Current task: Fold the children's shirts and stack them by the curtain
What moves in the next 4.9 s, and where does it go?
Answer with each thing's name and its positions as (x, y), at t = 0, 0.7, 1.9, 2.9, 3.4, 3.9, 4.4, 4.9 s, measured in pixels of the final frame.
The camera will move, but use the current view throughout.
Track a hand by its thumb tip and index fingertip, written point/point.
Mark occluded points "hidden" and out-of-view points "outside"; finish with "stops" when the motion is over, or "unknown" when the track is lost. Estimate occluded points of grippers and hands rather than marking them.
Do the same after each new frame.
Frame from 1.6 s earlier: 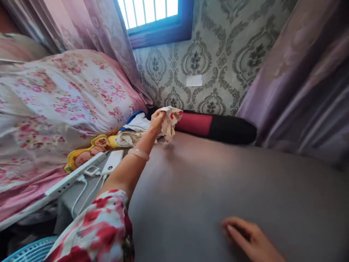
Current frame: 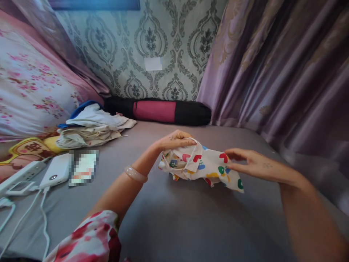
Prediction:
white children's shirt with colorful letter print: (201, 164) (206, 158) (200, 144) (189, 111) (182, 107) (188, 111) (185, 112) (189, 114)
left hand: (197, 144)/(196, 148) (181, 127)/(186, 138) (159, 112)/(158, 106) (154, 72)/(154, 75) (162, 74)/(163, 77) (159, 71)/(161, 72) (158, 74)/(162, 75) (158, 68)/(157, 63)
right hand: (226, 164)/(220, 158) (214, 138)/(211, 139) (236, 108)/(229, 107) (217, 63)/(213, 71) (212, 71)/(210, 81) (213, 68)/(210, 75) (214, 73)/(210, 78) (230, 67)/(224, 67)

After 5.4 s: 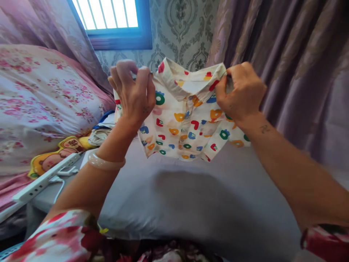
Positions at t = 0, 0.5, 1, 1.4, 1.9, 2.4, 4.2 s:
white children's shirt with colorful letter print: (184, 118) (178, 150) (181, 158) (180, 161) (180, 163) stops
left hand: (150, 79)/(152, 75) (161, 109)/(161, 112) (166, 131)/(166, 132) (169, 134)/(169, 134) (171, 134)/(170, 136) (174, 133)/(173, 134) unknown
right hand: (224, 77)/(222, 79) (197, 106)/(199, 108) (192, 130)/(192, 132) (193, 136)/(192, 137) (190, 135)/(190, 137) (188, 134)/(189, 135) (206, 142)/(208, 143)

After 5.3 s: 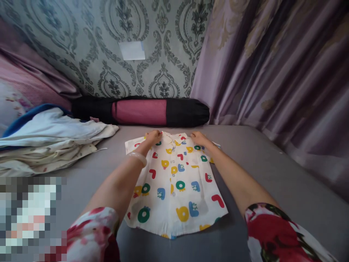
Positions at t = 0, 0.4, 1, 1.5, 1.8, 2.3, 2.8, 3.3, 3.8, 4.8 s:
left hand: (160, 134)/(160, 137) (159, 137)/(159, 133) (135, 174)/(127, 180) (137, 185)/(132, 187) (129, 195)/(121, 199) (139, 169)/(142, 171) (155, 165)/(150, 155) (154, 167)/(153, 156) (159, 164)/(155, 160) (173, 218)/(174, 188)
right hand: (192, 135)/(191, 137) (187, 136)/(188, 134) (212, 170)/(214, 180) (211, 191)/(213, 201) (212, 193)/(217, 202) (204, 172)/(202, 173) (179, 172)/(183, 160) (190, 172)/(194, 160) (200, 170)/(199, 159) (212, 194)/(219, 193)

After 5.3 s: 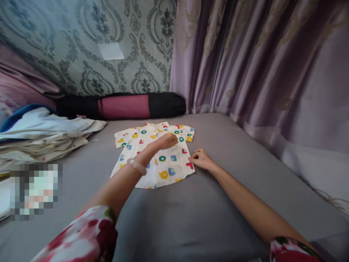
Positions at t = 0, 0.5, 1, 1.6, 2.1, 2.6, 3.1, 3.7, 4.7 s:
left hand: (177, 142)/(177, 145) (195, 136)/(193, 134) (179, 126)/(180, 127) (160, 134)/(159, 134) (161, 132)/(157, 126) (159, 136)/(161, 130) (159, 136)/(160, 130) (159, 137)/(161, 128) (168, 137)/(171, 137)
right hand: (188, 158)/(190, 161) (188, 161)/(191, 161) (187, 163)/(191, 162) (182, 170)/(176, 163) (174, 150)/(173, 154) (172, 134)/(171, 132) (172, 128)/(174, 126) (166, 132)/(168, 127) (172, 123)/(168, 126)

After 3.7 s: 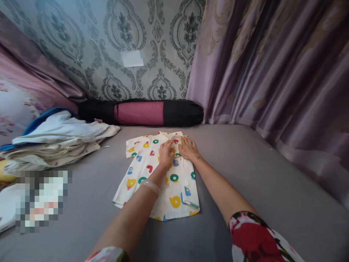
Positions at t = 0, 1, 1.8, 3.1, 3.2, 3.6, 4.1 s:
left hand: (171, 150)/(174, 140) (182, 152)/(185, 152) (170, 145)/(170, 142) (166, 144)/(167, 142) (166, 144)/(168, 142) (166, 144)/(169, 142) (167, 144)/(170, 144)
right hand: (180, 145)/(182, 138) (187, 136)/(181, 138) (174, 142)/(178, 136) unknown

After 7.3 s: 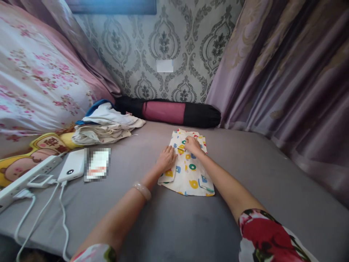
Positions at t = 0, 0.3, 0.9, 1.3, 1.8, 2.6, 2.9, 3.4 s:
left hand: (176, 155)/(175, 149) (176, 150)/(175, 151) (175, 139)/(178, 135) unknown
right hand: (188, 142)/(185, 141) (190, 138)/(189, 137) (189, 140)/(190, 140) (184, 137)/(181, 135) (176, 146)/(172, 145) (171, 138)/(173, 134) (171, 139)/(173, 134) (173, 134)/(176, 131)

